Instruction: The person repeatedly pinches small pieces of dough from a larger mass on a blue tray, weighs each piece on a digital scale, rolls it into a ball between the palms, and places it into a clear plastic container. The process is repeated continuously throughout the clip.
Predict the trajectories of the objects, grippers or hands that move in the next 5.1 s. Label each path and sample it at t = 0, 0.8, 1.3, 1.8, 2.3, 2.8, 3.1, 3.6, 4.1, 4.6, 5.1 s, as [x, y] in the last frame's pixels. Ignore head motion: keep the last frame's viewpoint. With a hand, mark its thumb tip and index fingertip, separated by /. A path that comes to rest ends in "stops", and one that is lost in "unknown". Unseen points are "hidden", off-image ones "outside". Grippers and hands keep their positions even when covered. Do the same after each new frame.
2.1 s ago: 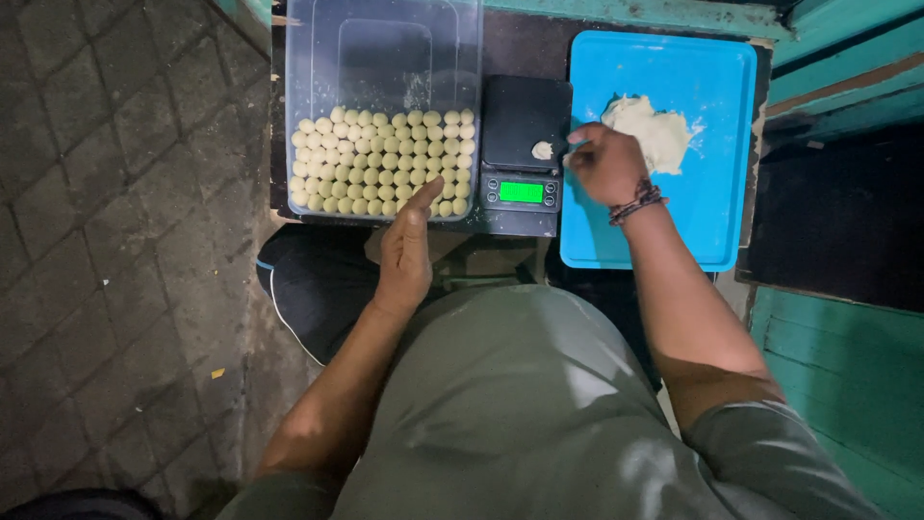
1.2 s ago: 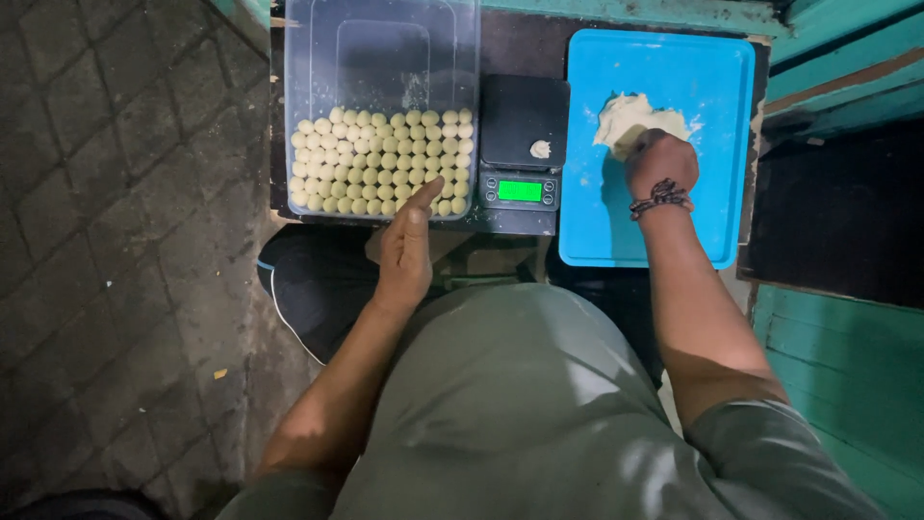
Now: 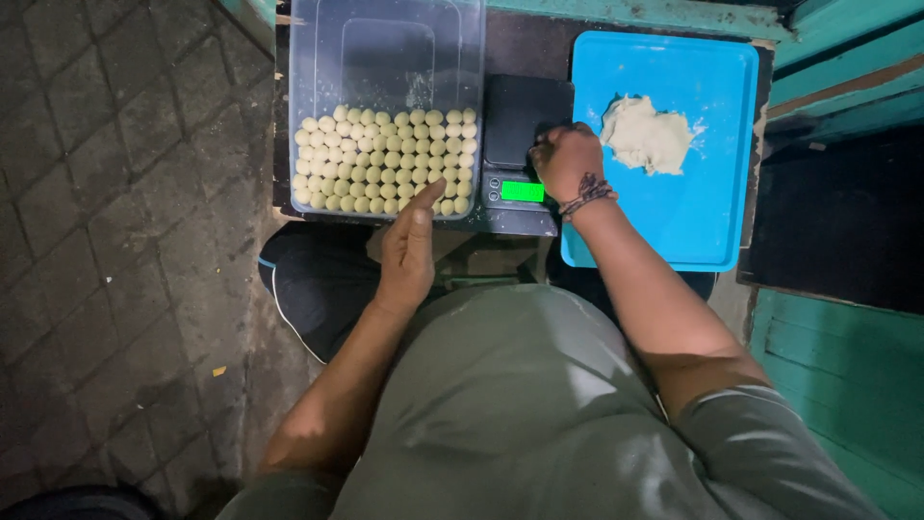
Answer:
left hand: [419, 211]/[437, 180] [436, 211]/[449, 181] [436, 211]/[447, 183] [440, 212]/[450, 185] [438, 211]/[449, 183] [440, 212]/[451, 184] [443, 216]/[454, 189] [438, 216]/[448, 189] stops
right hand: [536, 150]/[543, 145] [563, 133]/[559, 126] [571, 195]/[562, 195] [564, 214]/[553, 208] [564, 216]/[550, 203] [570, 227]/[550, 208] [569, 231]/[549, 210] [564, 225]/[547, 203] [566, 192]/[558, 187] [562, 142]/[557, 130] [551, 135]/[555, 127]

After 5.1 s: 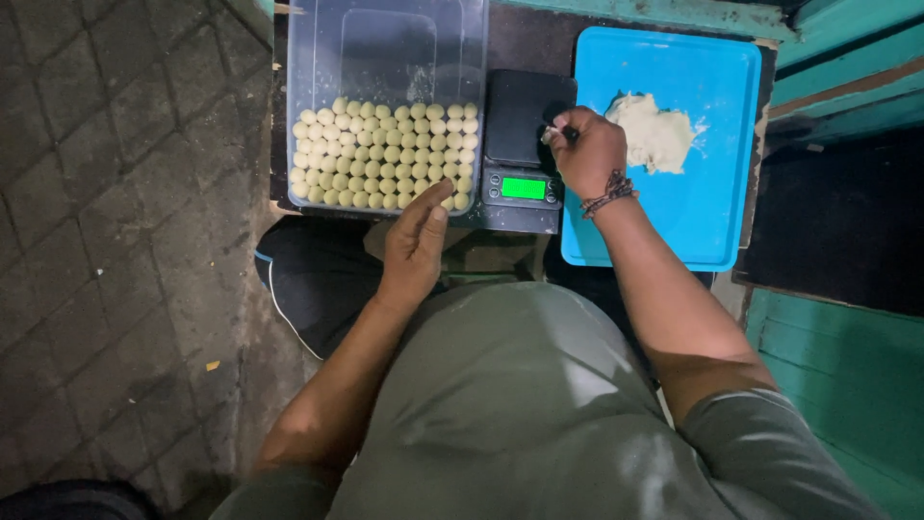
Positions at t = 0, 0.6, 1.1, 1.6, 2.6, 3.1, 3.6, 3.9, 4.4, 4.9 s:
small dough piece: [549, 134] [551, 131] [547, 133] [548, 129] [539, 131] [527, 140] [533, 131] stops
right hand: [554, 132]/[558, 124] [552, 133]/[555, 127] [548, 135]/[547, 129] [572, 128]/[567, 118] [544, 130]/[549, 125] [529, 140]/[526, 136] [553, 137]/[545, 129] [544, 140]/[537, 128] [550, 132]/[547, 120] [595, 133]/[596, 127]

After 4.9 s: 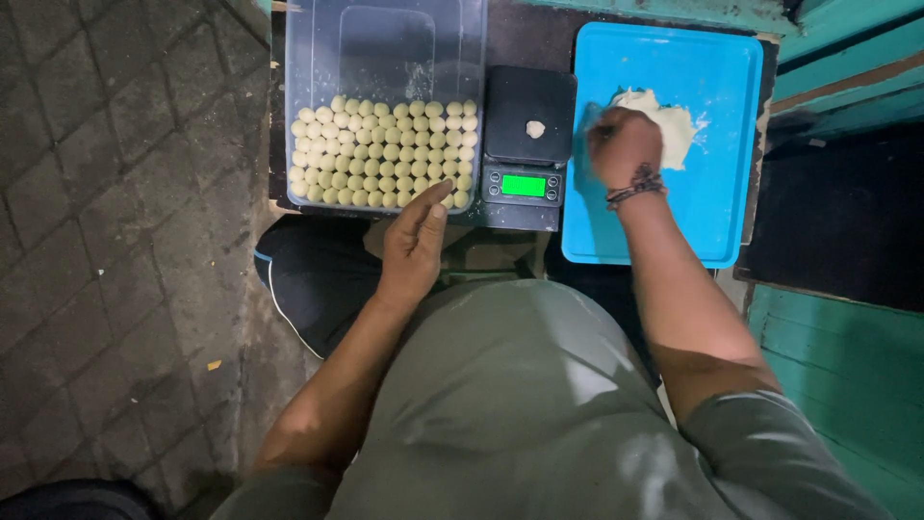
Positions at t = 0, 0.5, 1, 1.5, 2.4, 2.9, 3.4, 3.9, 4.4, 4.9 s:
tiny pinch of dough: hidden hidden hidden [653, 162] [615, 165] [592, 167] [586, 160] [545, 233] [552, 143] hidden
right hand: [595, 129]/[597, 123] [644, 154]/[659, 150] [651, 154]/[659, 152] [661, 163]/[661, 155] [631, 170]/[633, 168] [605, 166]/[598, 154] [595, 164]/[588, 154] [546, 232]/[540, 224] [557, 141]/[555, 132] [540, 129]/[537, 128]

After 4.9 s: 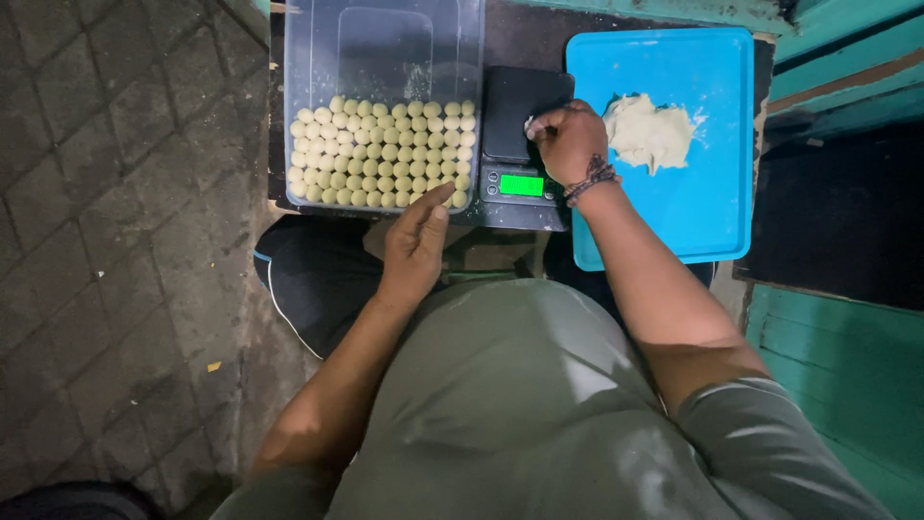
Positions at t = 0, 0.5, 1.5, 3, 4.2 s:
left hand: [436, 210]/[447, 183] [439, 210]/[448, 184] [438, 212]/[447, 185] [544, 280]/[550, 168] [532, 244]/[527, 138]
right hand: [537, 130]/[534, 129] [563, 120]/[562, 116] [528, 141]/[525, 132] [545, 162]/[469, 133] [546, 160]/[456, 140]

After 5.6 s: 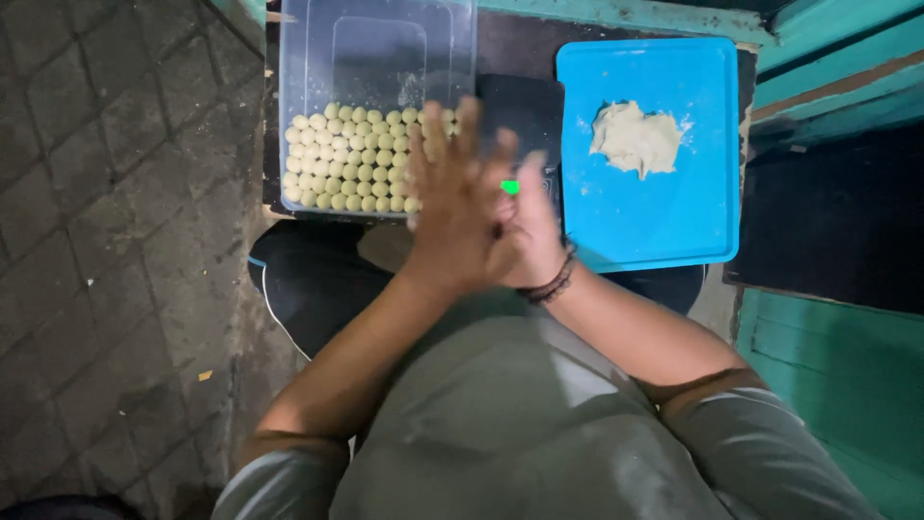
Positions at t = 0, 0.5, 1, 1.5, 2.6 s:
left hand: [528, 249]/[519, 138] [537, 260]/[539, 156] [518, 235]/[504, 130] [476, 190]/[454, 113] [495, 188]/[488, 156]
right hand: [524, 191]/[468, 140] [501, 205]/[488, 132] [526, 166]/[452, 176] [452, 219]/[456, 221] [514, 136]/[492, 145]

